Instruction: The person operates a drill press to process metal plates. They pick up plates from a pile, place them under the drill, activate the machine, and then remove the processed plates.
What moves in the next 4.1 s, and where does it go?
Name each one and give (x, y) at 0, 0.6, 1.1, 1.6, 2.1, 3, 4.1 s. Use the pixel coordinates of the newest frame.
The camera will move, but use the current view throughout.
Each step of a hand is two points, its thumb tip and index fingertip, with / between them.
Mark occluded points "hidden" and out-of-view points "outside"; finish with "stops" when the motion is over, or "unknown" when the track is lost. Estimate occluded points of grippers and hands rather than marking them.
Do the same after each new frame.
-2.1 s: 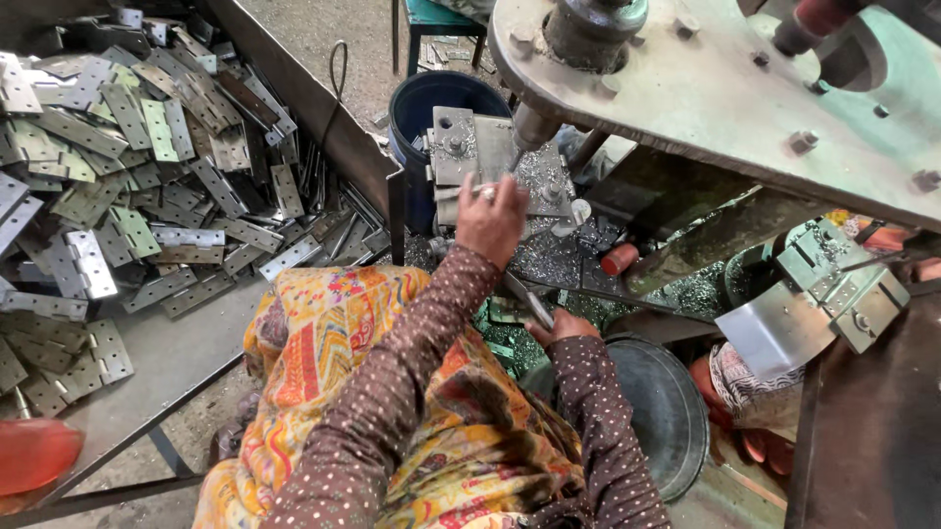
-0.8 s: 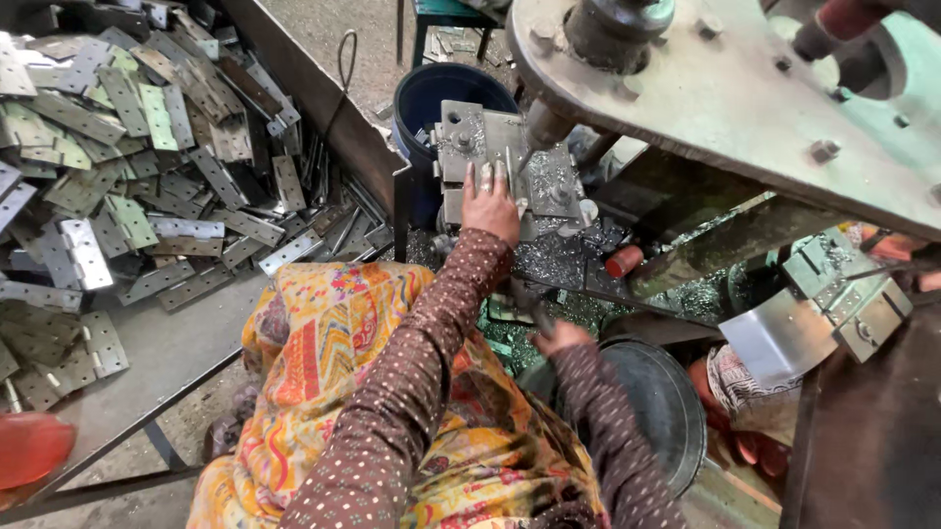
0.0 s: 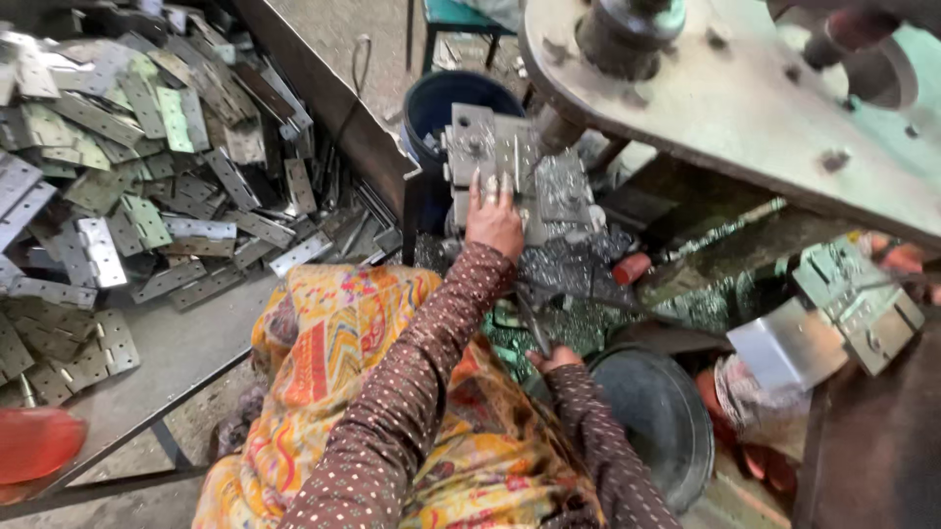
metal lever handle: (532, 323) (541, 322) (550, 315) (550, 315) (550, 321) (533, 329) (531, 336)
steel hinge plate: hidden hidden hidden (400, 149) (518, 221) (515, 189) (513, 171)
left hand: (515, 219)/(504, 224) (470, 198)/(466, 192) (328, 183)/(327, 185) (410, 179)/(402, 179) (540, 263)/(514, 238) (520, 230)/(511, 231) (515, 211)/(508, 218)
right hand: (529, 349)/(549, 353) (534, 344)/(556, 348) (544, 339)/(573, 344) (544, 337)/(572, 338) (540, 337)/(566, 337) (529, 350)/(550, 352) (527, 359)/(547, 360)

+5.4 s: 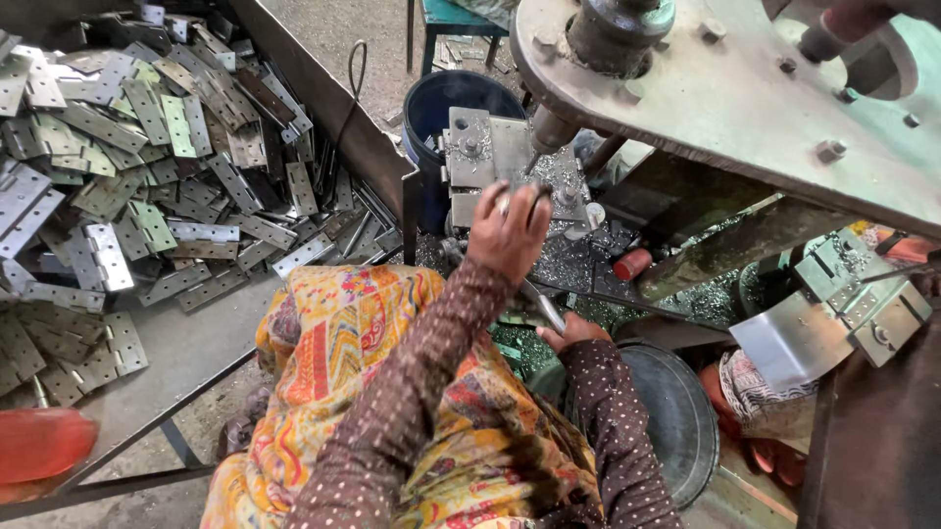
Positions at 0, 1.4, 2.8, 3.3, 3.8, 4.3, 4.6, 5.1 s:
metal lever handle: (544, 307) (533, 323) (551, 310) (553, 319) (551, 306) (557, 312) stops
steel hinge plate: (523, 197) (515, 170) (514, 148) stops
left hand: (539, 213)/(538, 201) (527, 212)/(510, 216) (516, 215)/(508, 221) (423, 179)/(422, 176) (269, 223)/(256, 223) (244, 274)/(215, 217) (222, 247)/(229, 233) (221, 256)/(225, 235)

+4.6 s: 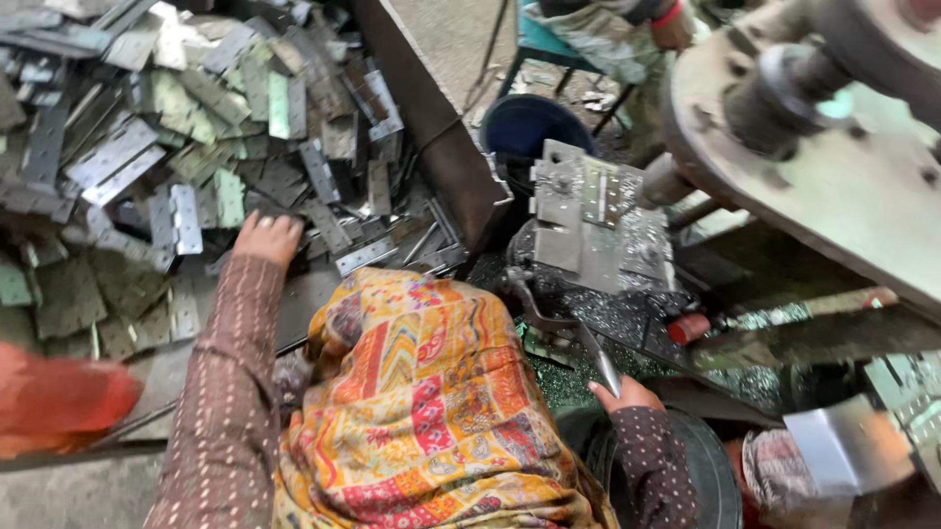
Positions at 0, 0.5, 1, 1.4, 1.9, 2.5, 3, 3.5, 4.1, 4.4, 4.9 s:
metal lever handle: (601, 361) (599, 363) (596, 356) (599, 357) (591, 361) (580, 365) (582, 362) (576, 361) (572, 366) (588, 363) (586, 353)
steel hinge plate: hidden (281, 231) (396, 218) (585, 241) (582, 242) (584, 235) (588, 219) (586, 196) (593, 184) (585, 199) (626, 270)
left hand: (289, 235)/(297, 222) (285, 243)/(292, 224) (395, 227)/(388, 194) (610, 275)/(585, 223) (588, 268)/(583, 244) (591, 264)/(585, 241) (588, 254)/(580, 246) (580, 236)/(574, 232) (585, 219)/(582, 214) (579, 251)/(570, 245) (614, 268)/(611, 262)
right hand: (591, 384)/(613, 388) (590, 386)/(613, 390) (590, 382)/(613, 385) (591, 380)/(617, 374) (582, 388)/(607, 380) (574, 392)/(599, 379) (580, 393)/(600, 382) (571, 392)/(594, 386) (566, 390)/(590, 382) (576, 388)/(599, 383) (577, 384)/(600, 372)

